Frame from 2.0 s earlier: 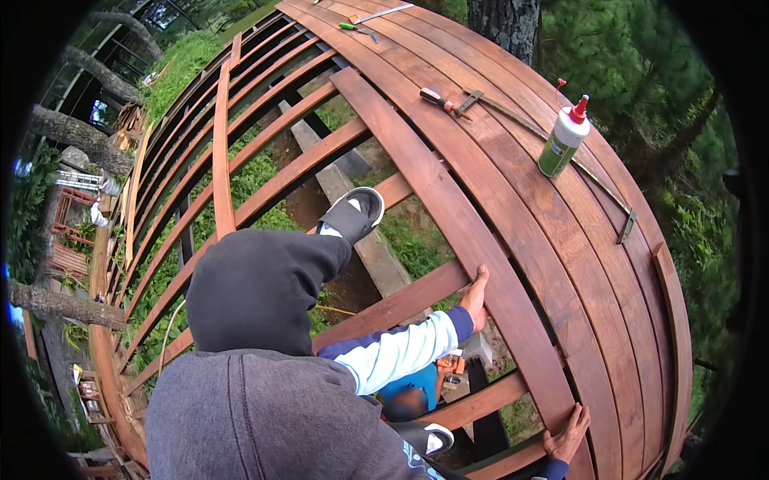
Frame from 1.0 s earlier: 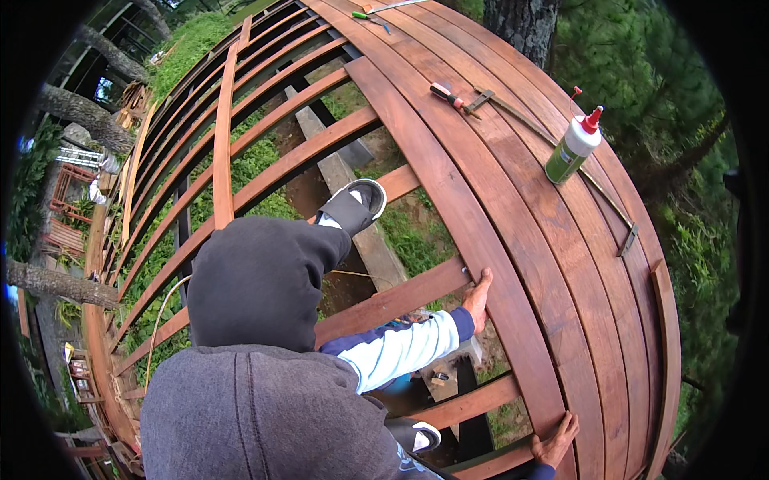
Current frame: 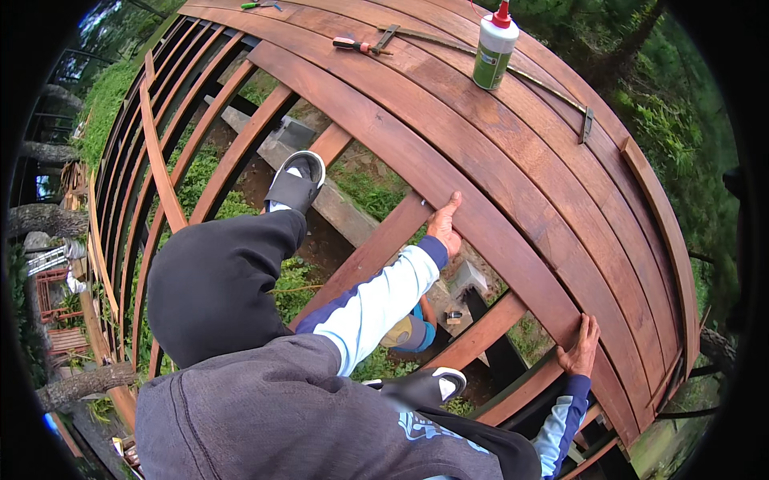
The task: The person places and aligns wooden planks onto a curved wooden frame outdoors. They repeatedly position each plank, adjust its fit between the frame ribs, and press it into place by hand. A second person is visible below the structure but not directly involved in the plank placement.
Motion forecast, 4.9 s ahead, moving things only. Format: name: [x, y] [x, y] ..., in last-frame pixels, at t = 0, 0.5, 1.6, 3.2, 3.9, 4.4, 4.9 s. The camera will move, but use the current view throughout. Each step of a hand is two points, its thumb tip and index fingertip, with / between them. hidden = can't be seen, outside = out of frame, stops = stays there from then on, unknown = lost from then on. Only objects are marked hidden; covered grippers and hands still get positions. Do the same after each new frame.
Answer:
reddish-brown wooden plank: [495, 234] [483, 230] [499, 248] [497, 246] [481, 228] stops
left hand: [457, 192]/[459, 192] [451, 188]/[451, 189] [444, 182]/[443, 183] [443, 183]/[442, 184] [322, 92]/[301, 93] [324, 115]/[310, 125] [329, 106]/[324, 120]
right hand: [562, 349]/[586, 314] [557, 350]/[580, 327] [563, 345]/[552, 337] [561, 343]/[553, 338] stops

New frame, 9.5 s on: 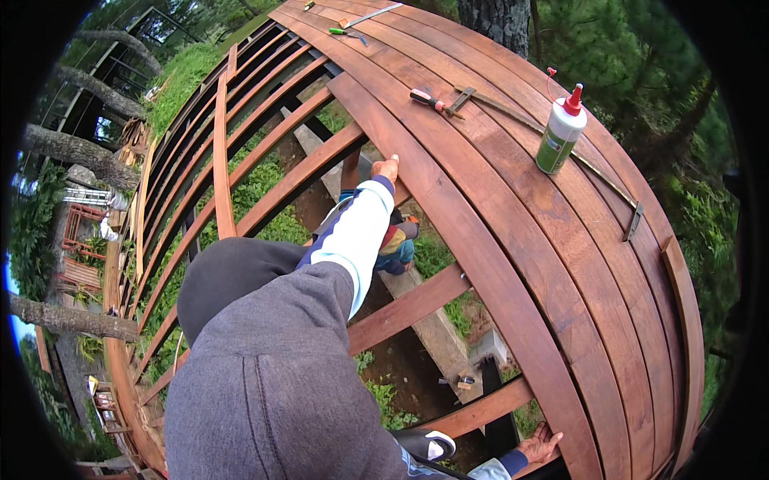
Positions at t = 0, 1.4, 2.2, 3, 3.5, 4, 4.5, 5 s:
left hand: [396, 156]/[393, 164] [403, 154]/[398, 165] [401, 154]/[394, 164] [397, 152]/[388, 158] [387, 147]/[381, 153] [378, 140]/[378, 147] [376, 139]/[379, 146] [374, 135]/[378, 142]
right hand: [563, 434]/[559, 426] [563, 433]/[560, 426] [564, 432]/[560, 426] [561, 433]/[556, 429] [560, 434]/[552, 429] [558, 431]/[546, 424] stops

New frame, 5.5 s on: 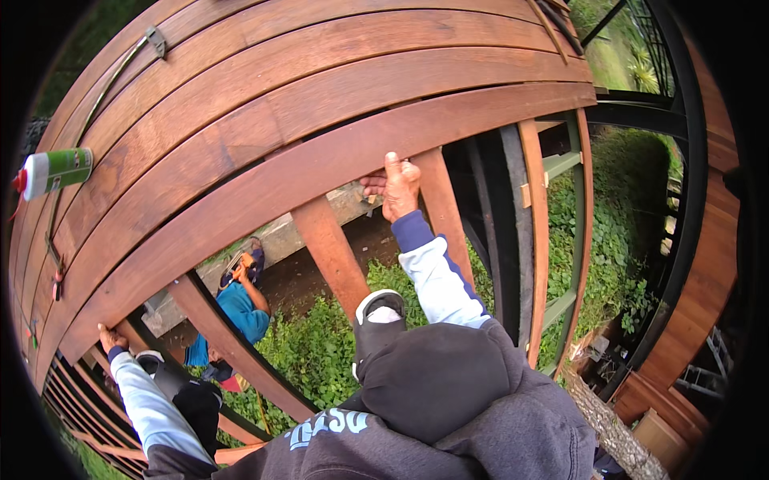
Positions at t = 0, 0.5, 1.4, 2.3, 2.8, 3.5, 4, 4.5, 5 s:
reddish-brown wooden plank: [238, 208] [227, 210] [230, 208] [244, 184] [243, 184] [243, 186] [244, 187] [224, 205] [229, 204]
left hand: [99, 322]/[107, 315] [96, 320]/[104, 317] [103, 307]/[110, 311] [174, 295]/[180, 291] [171, 299]/[181, 294] [173, 296]/[182, 290] [162, 305]/[169, 295] [125, 291]/[134, 280] [132, 284]/[134, 277]
right hand: [390, 151]/[377, 162] [391, 147]/[380, 159] [385, 149]/[377, 147] [393, 135]/[381, 137] [393, 136]/[382, 137] [397, 135]/[381, 136] [406, 130]/[389, 128] [405, 133]/[397, 123] [404, 132]/[397, 121]

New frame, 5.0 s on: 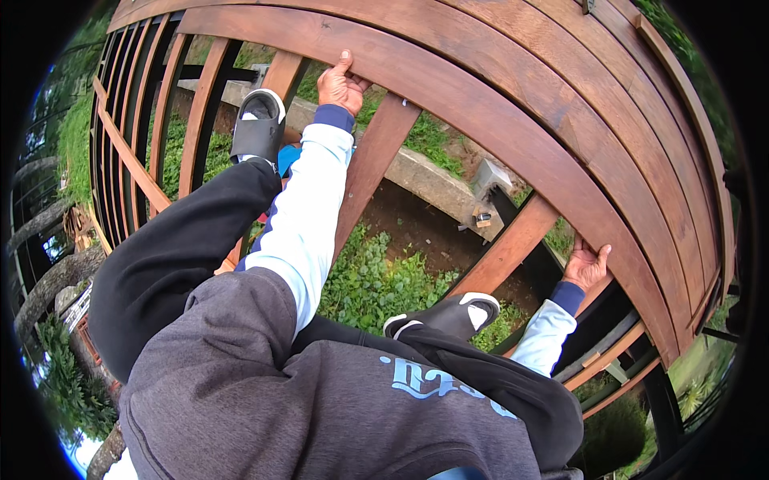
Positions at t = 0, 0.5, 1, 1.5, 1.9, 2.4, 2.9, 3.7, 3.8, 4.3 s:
reddish-brown wooden plank: [499, 126] [496, 123] [495, 120] [494, 121] [493, 120] [493, 124] [489, 125] [450, 102] [449, 95] [499, 134]
left hand: [348, 51]/[347, 50] [349, 51]/[349, 52] [349, 54]/[349, 55] [349, 54]/[349, 55] [349, 54]/[348, 55] [348, 54]/[345, 52] [336, 51]/[333, 48] [314, 44]/[323, 46] [316, 42]/[327, 46] [308, 38]/[318, 43]
right hand: [609, 245]/[608, 232] [610, 245]/[608, 233] [610, 246]/[610, 234] [609, 246]/[609, 234] [609, 246]/[607, 233] [608, 245]/[607, 233] [603, 243]/[600, 231] [614, 301]/[607, 293] [621, 317]/[619, 310] [636, 300]/[628, 283]

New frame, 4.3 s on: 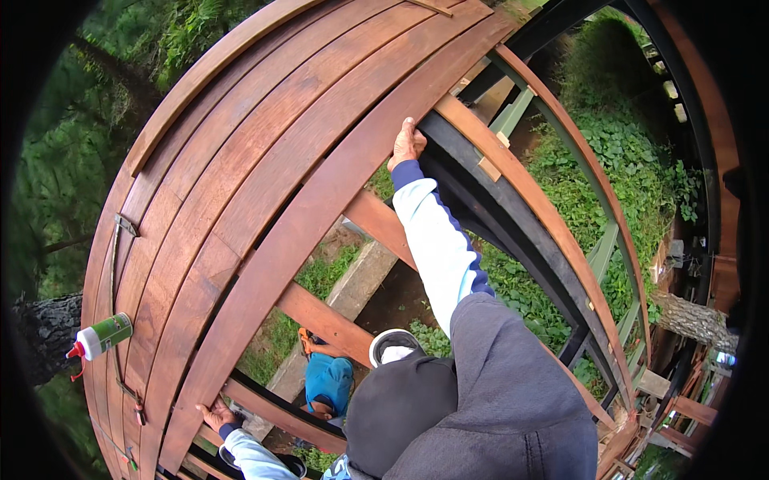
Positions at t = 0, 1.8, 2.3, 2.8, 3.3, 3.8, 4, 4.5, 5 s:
reddish-brown wooden plank: [244, 312] [247, 304] [248, 306] [239, 321] [243, 321] [244, 313] [231, 330] [213, 364] [221, 359]
left hand: [193, 405]/[199, 395] [194, 403]/[199, 394] [196, 404]/[200, 395] [196, 405]/[201, 398] [200, 401]/[207, 393] [203, 392]/[213, 382] [207, 387]/[213, 378] [187, 430]/[193, 437] [158, 424]/[152, 428]
right hand: [410, 114]/[397, 125] [415, 118]/[398, 129] [419, 116]/[403, 124] [413, 115]/[406, 118] [422, 111]/[414, 113] [380, 118]/[399, 107] [271, 242]/[247, 231] [210, 369]/[188, 355] [212, 350]/[200, 336]

